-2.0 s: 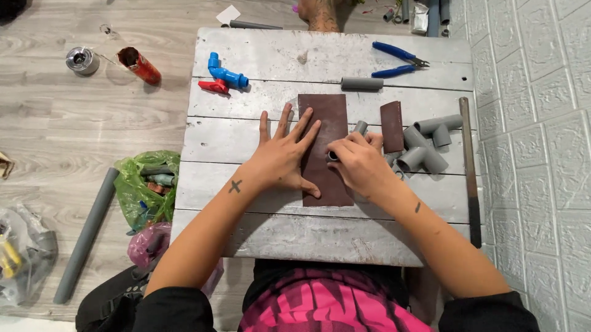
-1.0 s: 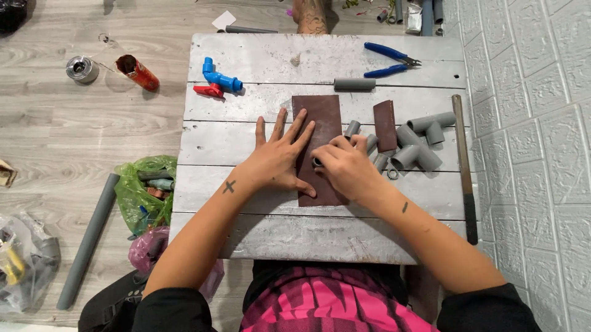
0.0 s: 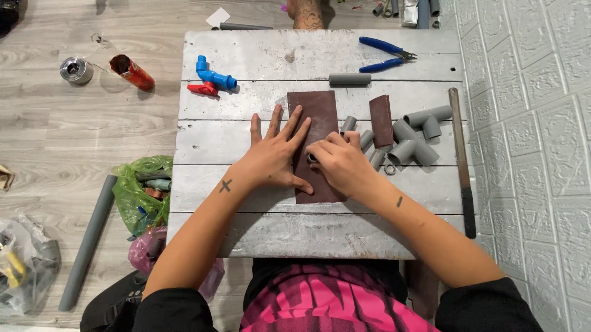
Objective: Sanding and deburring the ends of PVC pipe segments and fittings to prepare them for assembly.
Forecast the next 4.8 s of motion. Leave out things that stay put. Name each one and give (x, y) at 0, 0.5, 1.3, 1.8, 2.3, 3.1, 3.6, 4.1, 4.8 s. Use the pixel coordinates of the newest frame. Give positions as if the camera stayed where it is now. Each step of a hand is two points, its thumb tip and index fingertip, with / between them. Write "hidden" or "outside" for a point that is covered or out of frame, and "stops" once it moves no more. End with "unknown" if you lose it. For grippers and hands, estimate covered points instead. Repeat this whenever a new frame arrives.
short grey PVC pipe segment: (312, 158) (320, 140) (318, 152) (309, 151) (320, 144) (310, 154) (321, 147) (311, 151) (314, 156)
right hand: (310, 158)/(311, 149) (314, 150)/(315, 135) (311, 158)/(314, 144) (305, 154)/(308, 142) (310, 152)/(314, 138) (307, 158)/(309, 145) (314, 152)/(317, 139) (306, 157)/(310, 143) (310, 159)/(313, 147)

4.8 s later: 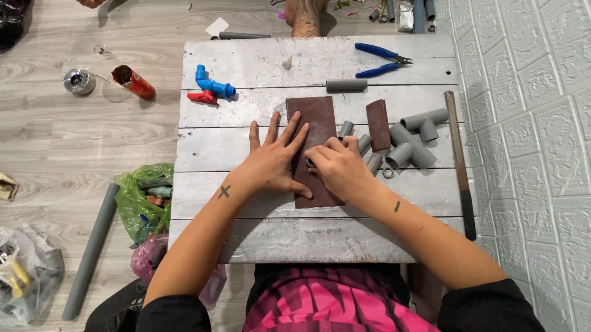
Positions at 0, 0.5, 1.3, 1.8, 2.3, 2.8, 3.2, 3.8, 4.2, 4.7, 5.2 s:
short grey PVC pipe segment: (311, 162) (319, 147) (317, 155) (306, 170) (312, 155) (321, 149) (322, 147) (321, 155) (320, 156) (315, 154) (313, 162)
right hand: (306, 165)/(309, 153) (312, 157)/(314, 144) (310, 160)/(312, 147) (303, 172)/(305, 160) (307, 160)/(308, 147) (314, 158)/(313, 141) (318, 152)/(316, 137) (317, 161)/(316, 145) (316, 162)/(312, 146) (317, 163)/(310, 148) (317, 167)/(307, 157)

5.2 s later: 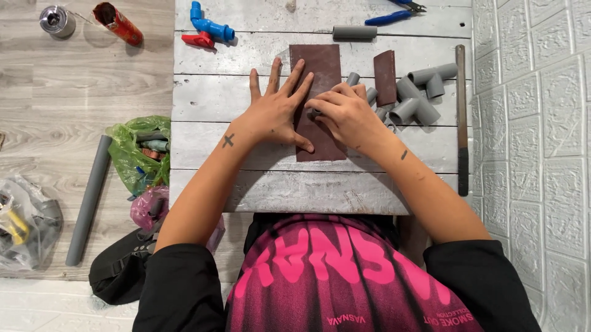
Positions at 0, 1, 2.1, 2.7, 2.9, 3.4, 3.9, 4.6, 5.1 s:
short grey PVC pipe segment: (314, 113) (320, 95) (342, 108) (349, 192) (323, 92) (315, 59) (328, 57) (326, 50) (323, 50)
small folded brown sandpaper: (385, 77) (385, 77) (385, 77) (385, 77) (385, 77) (385, 77) (360, 46) (342, 58) (339, 64)
left hand: (310, 154)/(308, 75) (310, 154)/(311, 74) (315, 155)/(311, 76) (315, 127)/(327, 79) (336, 115)/(352, 70) (325, 66)/(327, 41) (332, 65)/(331, 48) stops
right hand: (318, 118)/(308, 107) (320, 104)/(314, 90) (328, 127)/(336, 102) (350, 202)/(357, 182) (325, 113)/(336, 90) (386, 53)/(408, 60) (358, 49)/(367, 43) (340, 79)/(345, 29) (341, 83)/(343, 33)

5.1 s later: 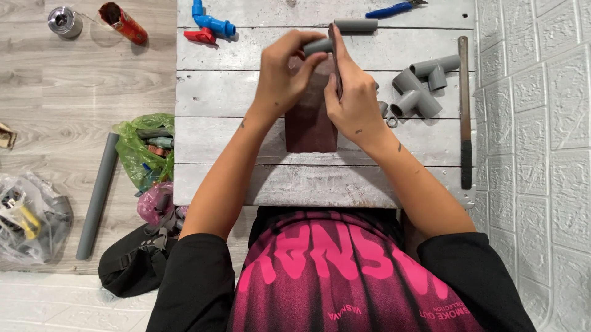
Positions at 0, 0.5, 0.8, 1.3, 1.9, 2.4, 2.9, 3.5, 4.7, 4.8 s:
small folded brown sandpaper: (335, 60) (348, 48) (349, 48) (343, 51) (338, 53) (336, 56) (335, 56) (345, 48) (338, 55) (335, 57)
left hand: (326, 60)/(324, 40) (329, 65)/(307, 52) (326, 62)/(317, 48) (326, 57)/(326, 36) (326, 58)/(328, 31) (324, 56)/(326, 35) (320, 56)/(323, 33) (326, 54)/(325, 32) (321, 67)/(325, 41) (321, 65)/(324, 40)
right hand: (337, 79)/(338, 27) (349, 67)/(350, 14) (350, 66)/(350, 15) (337, 72)/(340, 20) (334, 78)/(338, 22) (333, 80)/(335, 28) (331, 79)/(328, 26) (341, 71)/(343, 13) (332, 81)/(333, 23) (330, 83)/(332, 23)

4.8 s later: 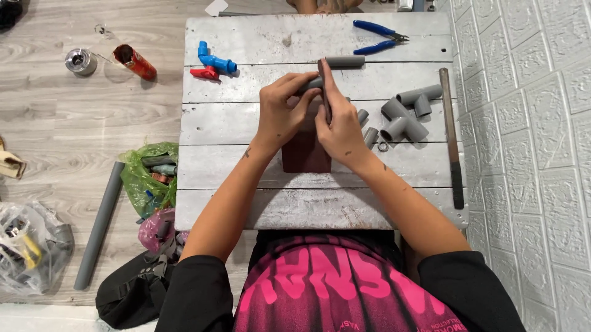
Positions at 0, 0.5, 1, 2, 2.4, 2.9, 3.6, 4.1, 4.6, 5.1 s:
small folded brown sandpaper: (325, 90) (324, 84) (326, 74) (309, 83) (318, 76) (318, 76) (325, 72) (333, 63) (323, 71) (329, 86)
left hand: (316, 96)/(319, 75) (321, 93)/(321, 77) (320, 94)/(322, 78) (312, 86)/(310, 66) (310, 90)/(310, 71) stops
right hand: (326, 112)/(326, 61) (329, 100)/(323, 59) (332, 95)/(323, 60) (327, 100)/(312, 72) (337, 98)/(320, 65) (341, 91)/(318, 65) (343, 87)/(325, 53) (338, 85)/(332, 50) (335, 81)/(321, 56) (335, 97)/(329, 55)

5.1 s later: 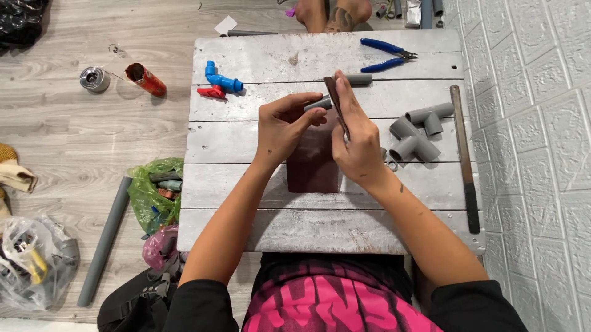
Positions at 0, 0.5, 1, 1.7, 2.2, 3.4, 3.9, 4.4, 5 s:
small folded brown sandpaper: (337, 108) (336, 108) (350, 86) (332, 95) (340, 93) (323, 100) (334, 106) (334, 112) (336, 103)
right hand: (343, 118)/(337, 78) (334, 116)/(332, 77) (356, 109)/(350, 71) (349, 109)/(332, 79) (350, 107)/(343, 72) (353, 117)/(328, 87) (342, 118)/(333, 82) (333, 121)/(331, 83) (340, 120)/(333, 85)

